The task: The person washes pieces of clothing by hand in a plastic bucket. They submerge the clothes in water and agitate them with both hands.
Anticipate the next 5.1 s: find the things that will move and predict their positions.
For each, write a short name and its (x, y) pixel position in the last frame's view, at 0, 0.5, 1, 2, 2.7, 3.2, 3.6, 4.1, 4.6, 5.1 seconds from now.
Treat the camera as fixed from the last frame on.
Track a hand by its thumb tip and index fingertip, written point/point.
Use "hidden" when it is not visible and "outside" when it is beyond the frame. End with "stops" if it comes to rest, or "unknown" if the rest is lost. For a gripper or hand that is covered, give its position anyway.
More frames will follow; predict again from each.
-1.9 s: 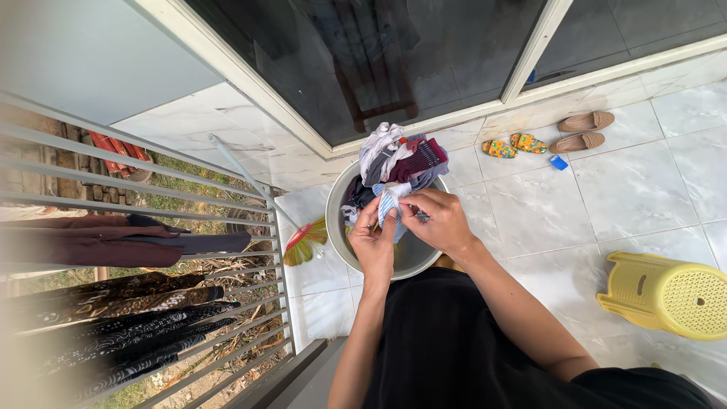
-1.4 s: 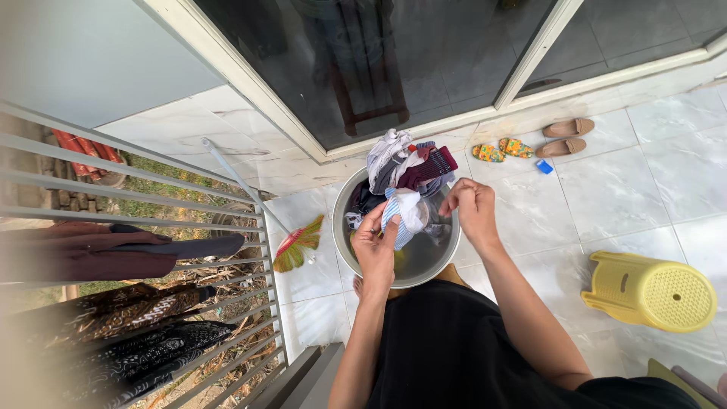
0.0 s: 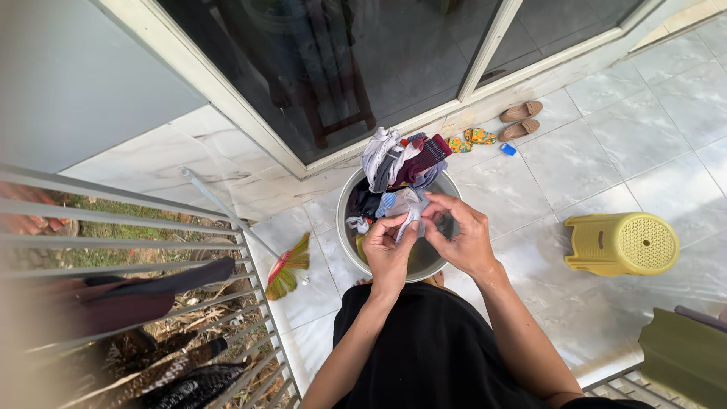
pale pink cap with blue striped brim: (406, 210) (397, 212) (399, 211) (386, 230) hidden hidden hidden hidden hidden (394, 239)
yellow-green garment: (362, 245) (362, 245) (362, 245) (362, 245) (362, 245) (362, 245) (362, 245) (362, 245) (362, 245) (385, 262)
left hand: (414, 226)/(408, 216) (416, 221)/(407, 211) (417, 218)/(408, 209) (386, 229)/(378, 210) (395, 238)/(392, 227) (395, 229)/(390, 221) (373, 224)/(363, 190) (388, 227)/(371, 196) (393, 241)/(364, 207) (385, 265)/(375, 238)
right hand: (426, 221)/(428, 194) (420, 215)/(416, 181) (421, 210)/(419, 184) (389, 226)/(394, 209) (396, 241)/(402, 225) (404, 226)/(404, 223) (397, 219)/(394, 208) (395, 215)/(391, 211) (394, 218)/(396, 207) (395, 247)/(404, 238)

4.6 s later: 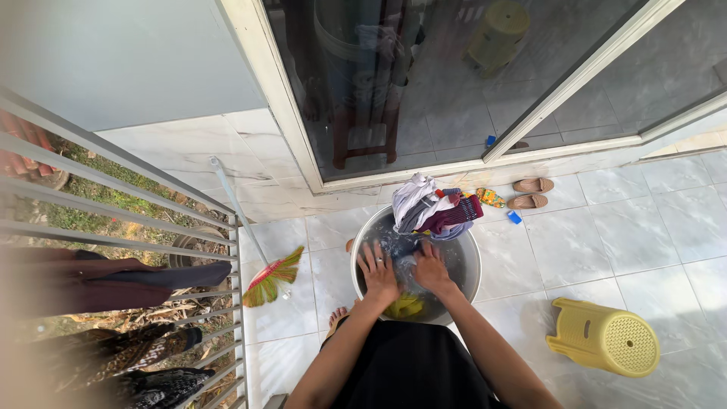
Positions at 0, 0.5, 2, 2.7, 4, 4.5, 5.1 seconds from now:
pale pink cap with blue striped brim: hidden (404, 287) (434, 274) (406, 279) (400, 278) (412, 264) (414, 265)
left hand: (406, 291)/(386, 249) (389, 311)/(383, 280) (423, 272)/(422, 265) (407, 250)/(406, 253) (412, 275)/(413, 264) (398, 258)/(419, 247) (398, 257)/(417, 247)
right hand: (412, 268)/(416, 256) (405, 296)/(414, 288) (451, 278)/(449, 262) (427, 278)/(435, 269) (418, 307)/(414, 298) (466, 255)/(453, 252) (464, 258)/(464, 244)

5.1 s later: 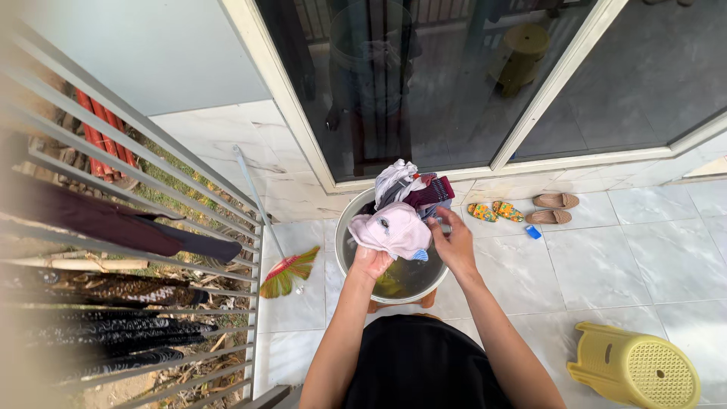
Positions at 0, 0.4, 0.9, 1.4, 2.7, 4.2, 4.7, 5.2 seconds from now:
pale pink cap with blue striped brim: (392, 231) (385, 234) (387, 237) (399, 241) (406, 245) (409, 243) (407, 236) (390, 236)
left hand: (377, 221)/(396, 215) (379, 225)/(396, 221) (384, 229)/(399, 224) (394, 231)/(405, 227) (409, 255)/(404, 250) (407, 227)/(404, 228) (389, 236)/(416, 242) (396, 228)/(407, 228)
right hand: (431, 219)/(436, 210) (414, 227)/(415, 223) (418, 229)/(418, 229) (462, 227)/(465, 232) (414, 242)/(416, 234) (415, 239)/(412, 217) (413, 237)/(415, 226) (404, 243)/(408, 231)

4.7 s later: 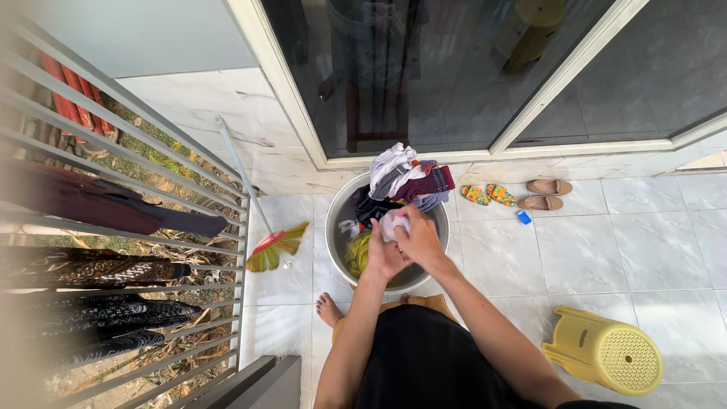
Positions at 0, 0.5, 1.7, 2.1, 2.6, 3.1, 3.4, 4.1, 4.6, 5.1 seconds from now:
pale pink cap with blue striped brim: (393, 225) (376, 222) (397, 218) (386, 221) (381, 218) (387, 231) (384, 226) (392, 228) (378, 239) (391, 231)
left hand: (374, 223)/(403, 229) (383, 212)/(394, 213) (379, 228)/(397, 224) (376, 204)/(392, 206) (371, 220)/(377, 218) (374, 212)/(388, 215) (366, 216)/(374, 219) (354, 228)/(380, 236) (388, 211)/(395, 222) (379, 212)/(399, 220)
right hand: (399, 228)/(401, 216) (390, 231)/(394, 218) (392, 221)/(402, 208) (380, 245)/(390, 231) (395, 238)/(397, 209) (386, 223)/(393, 222) (386, 228)/(398, 217) (369, 231)/(383, 232) (364, 242)/(378, 236) (379, 242)/(395, 213)

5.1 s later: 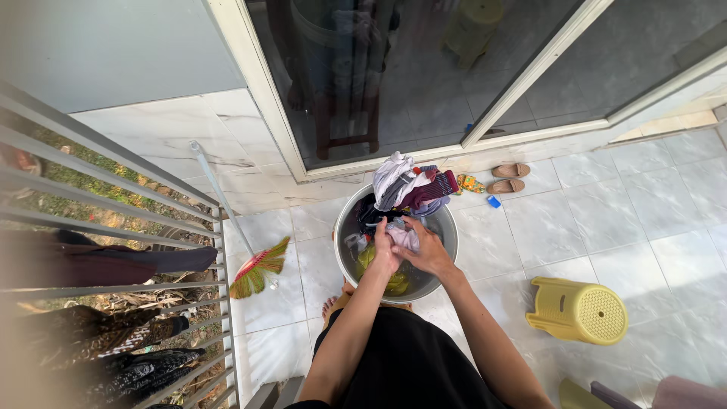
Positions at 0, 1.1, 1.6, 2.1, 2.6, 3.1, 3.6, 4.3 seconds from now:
pale pink cap with blue striped brim: (402, 236) (397, 228) (406, 228) (399, 231) (387, 229) (395, 233) (393, 231) (400, 227)
left hand: (384, 219)/(403, 223) (382, 232)/(394, 221) (383, 235)/(414, 228) (393, 216)/(403, 216) (375, 208)/(390, 212) (376, 214)/(392, 215) (381, 224)/(387, 224) (382, 208)/(391, 208)
right hand: (399, 249)/(408, 218) (392, 232)/(394, 219) (408, 232)/(410, 218) (410, 223)/(416, 225) (389, 250)/(384, 231) (404, 222)/(414, 222) (407, 241)/(406, 228) (403, 216)/(410, 216)

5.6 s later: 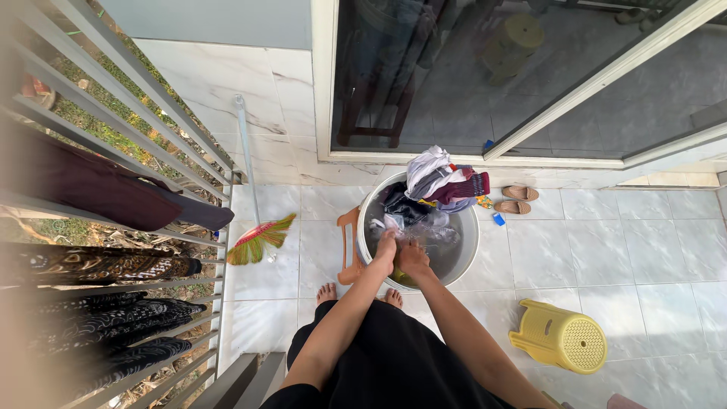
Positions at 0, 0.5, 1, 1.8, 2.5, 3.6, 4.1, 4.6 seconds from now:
pale pink cap with blue striped brim: (409, 233) (408, 239) (393, 245) (403, 229) (417, 243) (415, 227) (407, 233) (408, 245)
left hand: (395, 228)/(398, 225) (399, 229)/(408, 241) (386, 221)/(397, 228) (389, 219)/(391, 221) (405, 219)/(414, 221) (386, 225)/(397, 232) (401, 231)/(406, 234) (404, 210)/(413, 221)
right hand: (397, 253)/(405, 236) (417, 246)/(417, 234) (390, 238)/(401, 239) (415, 230)/(416, 224) (428, 228)/(427, 230) (408, 250)/(418, 235) (407, 251)/(404, 236) (398, 251)/(410, 243)

